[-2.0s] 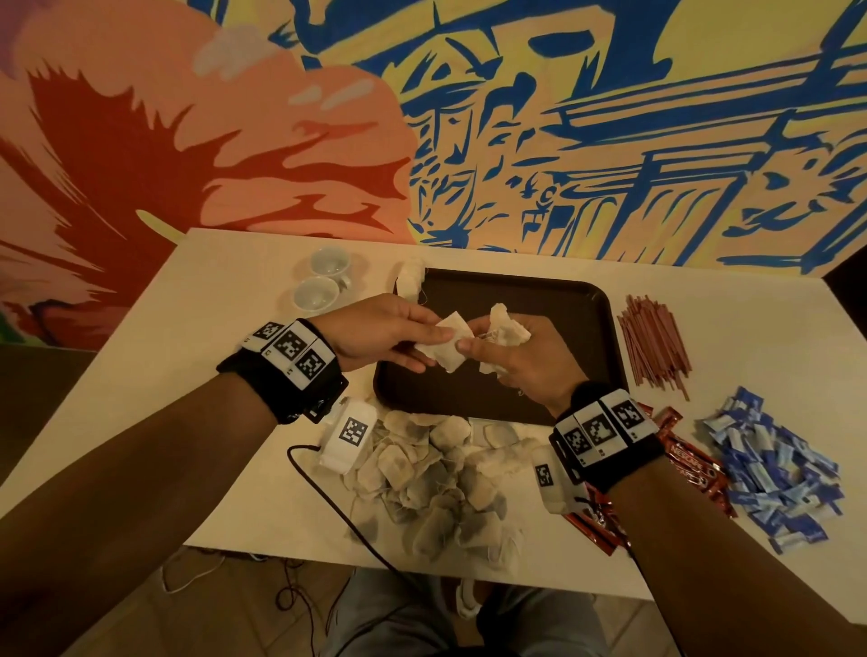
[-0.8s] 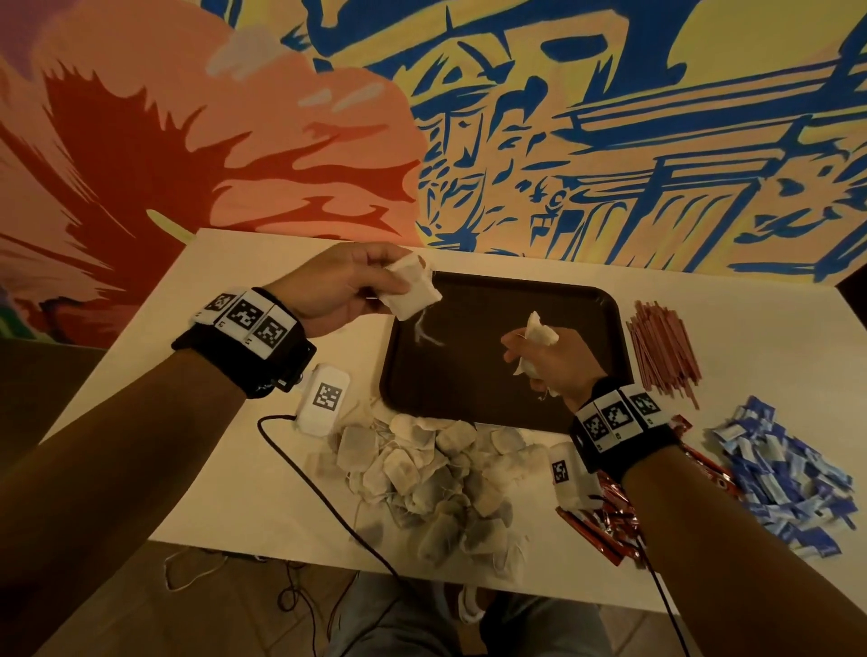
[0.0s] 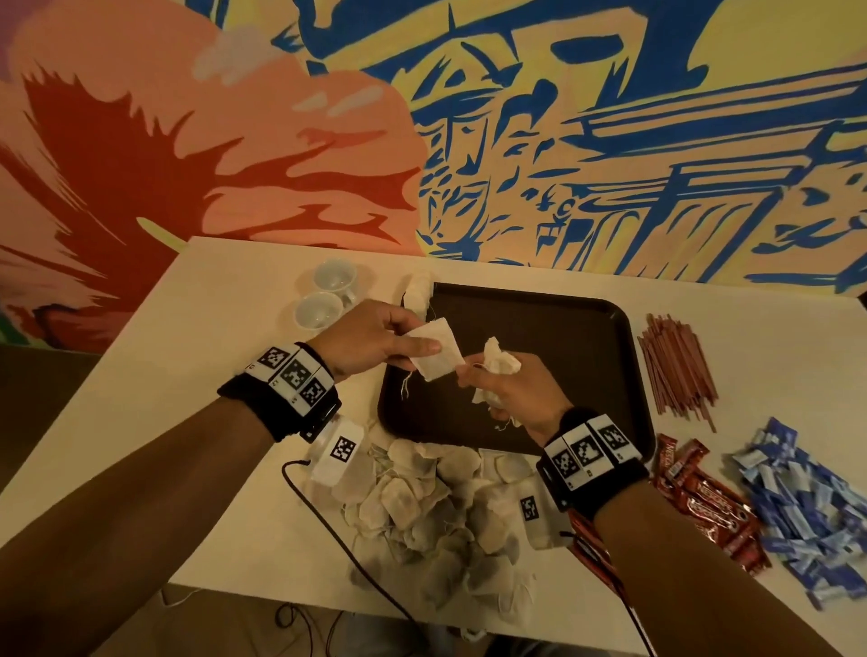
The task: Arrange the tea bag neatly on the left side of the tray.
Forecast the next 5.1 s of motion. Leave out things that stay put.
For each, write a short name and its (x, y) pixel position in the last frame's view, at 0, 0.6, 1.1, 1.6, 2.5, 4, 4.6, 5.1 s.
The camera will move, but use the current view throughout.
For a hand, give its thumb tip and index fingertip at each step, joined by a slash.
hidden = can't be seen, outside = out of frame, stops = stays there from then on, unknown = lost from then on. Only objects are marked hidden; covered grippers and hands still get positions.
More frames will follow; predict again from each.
square white tea bag: (436, 348) (446, 272) (449, 285) stops
small bunch of tea bags: (496, 373) (516, 346) (519, 336) (523, 331) (510, 367) (516, 346) (490, 344) (505, 363)
white tea bag: hidden hidden hidden hidden hidden (461, 337) (441, 340) (405, 248)
left hand: (435, 347)/(432, 343) (447, 266)/(445, 258) (443, 271)/(454, 267) (440, 275)/(451, 263) (520, 397)/(514, 348) (451, 318)/(462, 318) (437, 314)/(444, 308) (403, 229)/(405, 232)
right hand: (461, 368)/(461, 367) (492, 330)/(487, 338) (496, 319)/(490, 326) (507, 307)/(493, 321) (541, 316)/(470, 337) (474, 352)/(480, 344) (458, 327)/(457, 337) (492, 333)/(475, 355)

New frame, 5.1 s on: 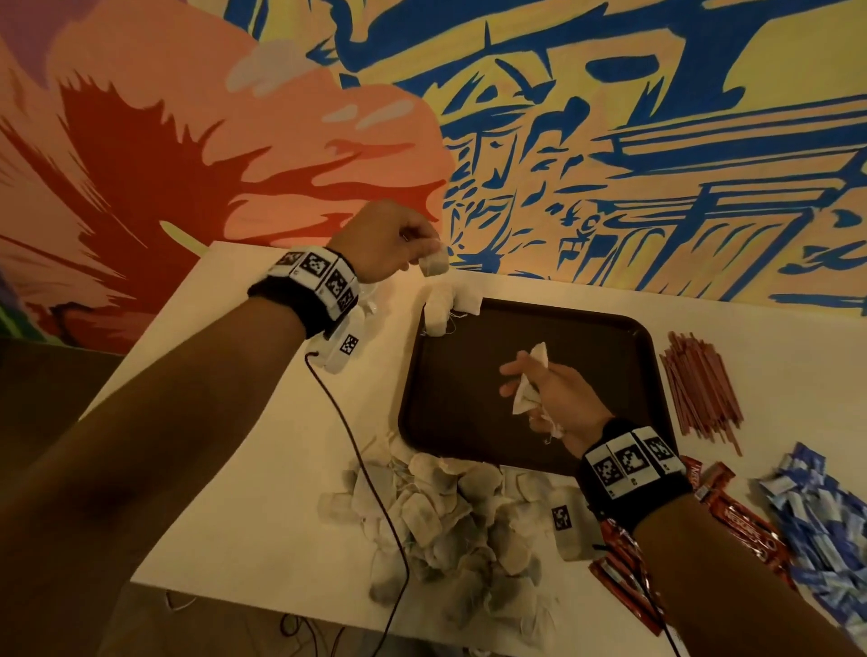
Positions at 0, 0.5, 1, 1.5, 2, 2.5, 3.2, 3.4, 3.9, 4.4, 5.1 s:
small bunch of tea bags: (532, 381) (523, 381) (523, 375) (525, 386) (538, 435) (569, 426) (555, 401) (551, 395) (553, 407) (545, 406) (529, 403)
white tea bag: (433, 261) (433, 337) (434, 332) hidden hidden hidden hidden hidden (447, 339) hidden hidden
white tea bag: hidden hidden hidden hidden (538, 392) (529, 393) (517, 373) (510, 363) (468, 278) (427, 340) (432, 334)
left hand: (433, 243)/(434, 246) (431, 326)/(433, 326) (430, 317)/(434, 311) (487, 303)/(484, 302) (531, 381)/(524, 378) (521, 365)/(519, 364) (512, 348)/(505, 344) (508, 352)/(508, 329) (459, 266)/(460, 267) (427, 333)/(426, 334) (427, 317)/(430, 308)
right hand: (520, 350)/(501, 371) (511, 358)/(507, 366) (515, 339)/(495, 362) (550, 322)/(494, 366) (549, 354)/(496, 403) (535, 406)/(526, 400) (521, 384)/(520, 373) (518, 375)/(517, 366) (540, 373)/(529, 362) (547, 367)/(509, 377) (517, 373)/(503, 387)

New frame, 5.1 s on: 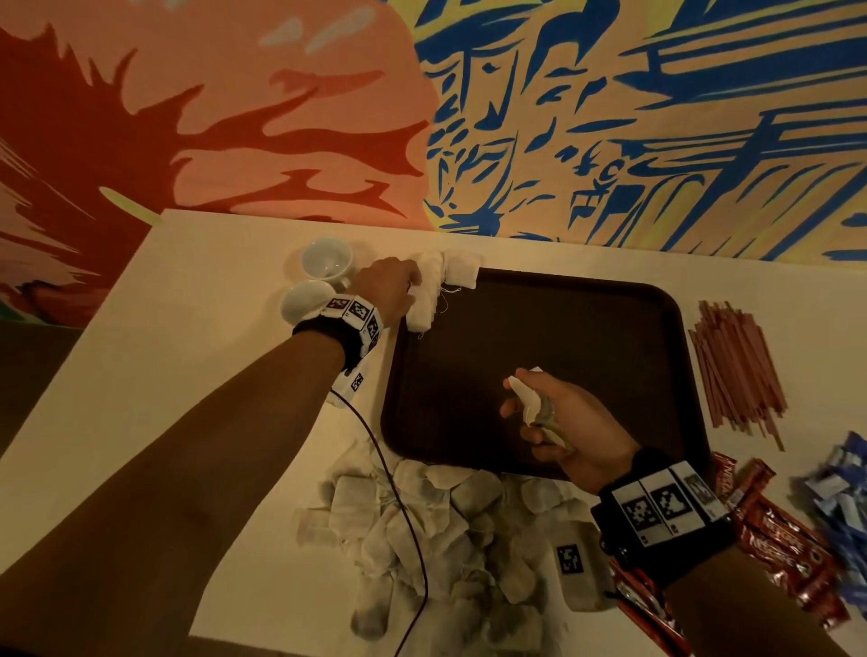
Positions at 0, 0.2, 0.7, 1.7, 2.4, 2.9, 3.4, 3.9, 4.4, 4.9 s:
small bunch of tea bags: (534, 406) (535, 409) (536, 400) (541, 441) (562, 505) (544, 489) (586, 398) (575, 374) (557, 361) (556, 364)
square white tea bag: hidden hidden hidden (482, 436) (472, 486) (492, 430) (467, 247) (466, 267) (462, 275) (470, 279)
left hand: (412, 296)/(416, 284) (424, 311)/(414, 308) (427, 335)/(422, 334) (455, 428)/(460, 422) (486, 444)/(501, 440) (490, 431)/(491, 434) (474, 232)/(468, 228) (468, 249)/(467, 246) (460, 261)/(466, 249) (463, 283)/(466, 270)
right hand: (518, 370)/(502, 385) (519, 373)/(504, 388) (526, 380)/(507, 385) (527, 435)/(506, 429) (508, 445)/(490, 436) (505, 442)/(497, 457) (581, 342)/(551, 360) (563, 342)/(550, 351) (549, 329)/(535, 337) (548, 330)/(532, 339)

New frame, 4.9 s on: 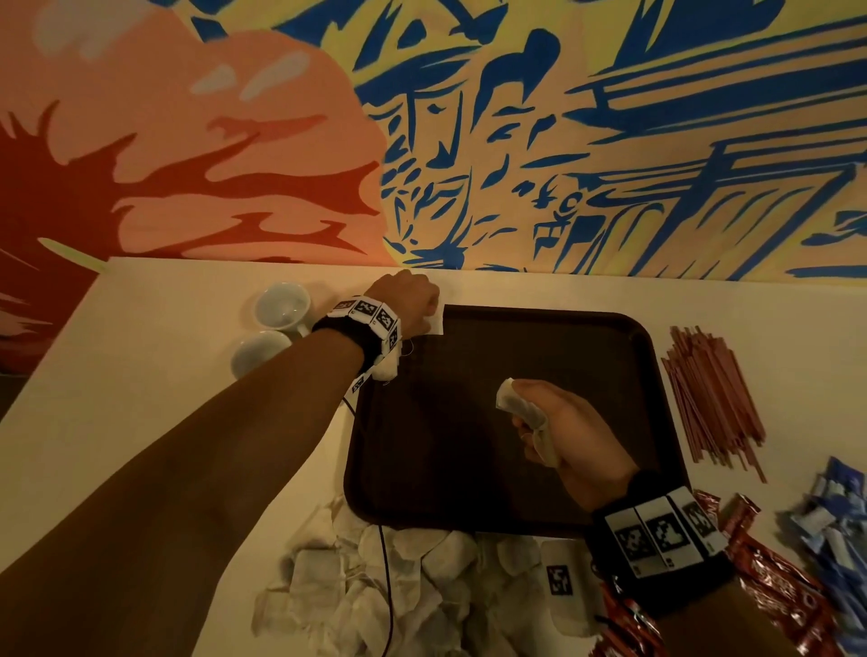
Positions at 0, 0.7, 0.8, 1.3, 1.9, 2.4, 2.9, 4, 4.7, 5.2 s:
small bunch of tea bags: (524, 415) (532, 492) (549, 565) (574, 636) hidden hidden hidden hidden hidden hidden
white tea bag: hidden (514, 465) (510, 501) (505, 548) (474, 597) (465, 613) (417, 582) (373, 386) (383, 372) hidden
white tea bag: hidden hidden hidden hidden hidden hidden hidden (475, 453) (466, 454) (457, 475)
left hand: (428, 323)/(430, 309) (474, 433)/(481, 427) (483, 489)/(490, 473) (480, 575)/(475, 550) (442, 613)/(453, 563) (428, 619)/(442, 603) (397, 563)/(413, 543) (371, 371)/(372, 366) (374, 346)/(381, 344) (432, 394)/(430, 387)
right hand: (513, 379)/(498, 387) (518, 484)/(503, 451) (506, 517)/(499, 479) (530, 560)/(532, 533) (488, 636)/(479, 595) (484, 619)/(476, 562) (419, 614)/(410, 579) (478, 464)/(467, 424) (477, 471)/(467, 427) (462, 509)/(465, 438)

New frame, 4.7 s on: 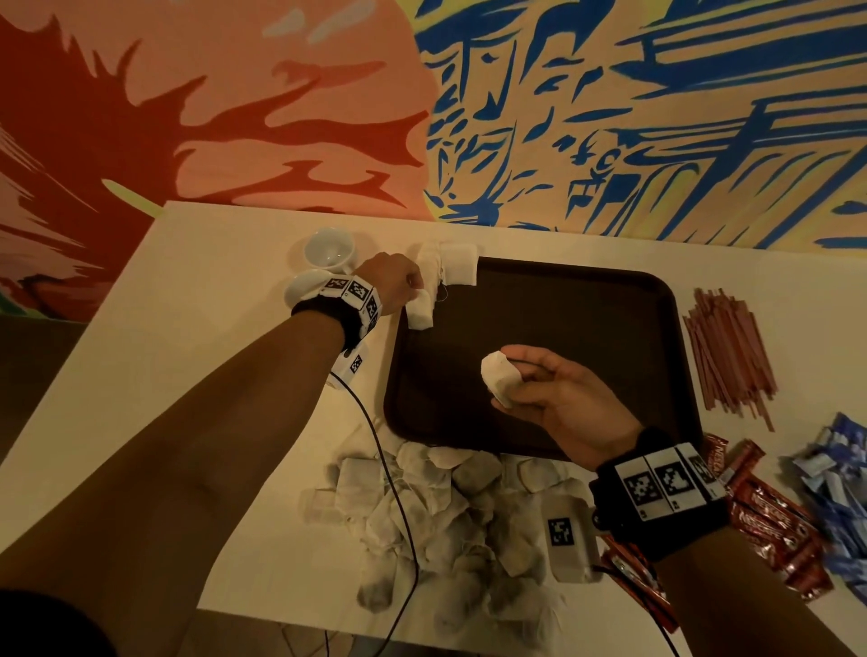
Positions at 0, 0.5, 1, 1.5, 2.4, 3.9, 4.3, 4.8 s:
white tea bag: (500, 377) (496, 385) (482, 402) (464, 398) (415, 332) (419, 343) stops
left hand: (413, 288)/(419, 288) (476, 316)/(472, 315) (476, 371)/(477, 373) (466, 370)/(465, 367) (421, 322)/(418, 323) (418, 488)/(426, 433) (436, 559)/(453, 487) (428, 505)/(433, 497)
right hand: (510, 391)/(501, 355) (500, 410)/(502, 358) (482, 424)/(477, 389) (461, 410)/(446, 395) (448, 576)/(449, 442) (493, 626)/(501, 481) (516, 584)/(498, 492) (508, 517)/(500, 476)

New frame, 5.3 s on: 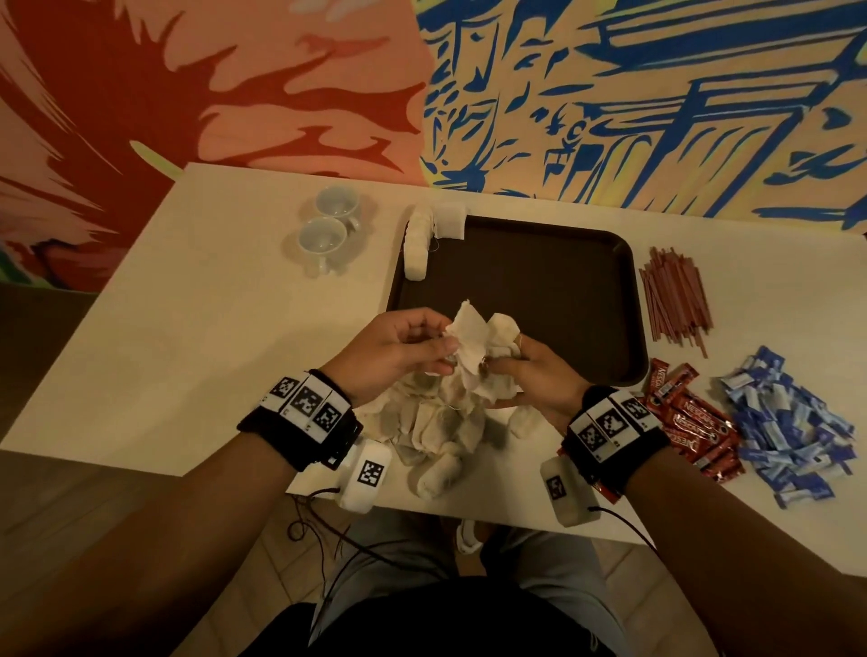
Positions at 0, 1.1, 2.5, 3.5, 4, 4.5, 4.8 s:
large tangled bunch of tea bags: (488, 352) (505, 327) (521, 325) (510, 325) (548, 330) (549, 338) (541, 324)
white tea bag with string: hidden hidden (419, 277) (454, 343) (474, 337) (471, 333) (479, 325)
left hand: (454, 346)/(457, 338) (421, 369)/(442, 322) (424, 300)/(433, 323) (489, 368)/(460, 380) (483, 346)/(446, 340) (468, 347)/(456, 337) (469, 332)/(472, 318)
right hand: (482, 362)/(474, 342) (483, 341)/(476, 320) (510, 314)/(501, 309) (484, 320)/(486, 314) (521, 326)/(524, 318) (524, 335)/(528, 328) (519, 313)/(515, 308)

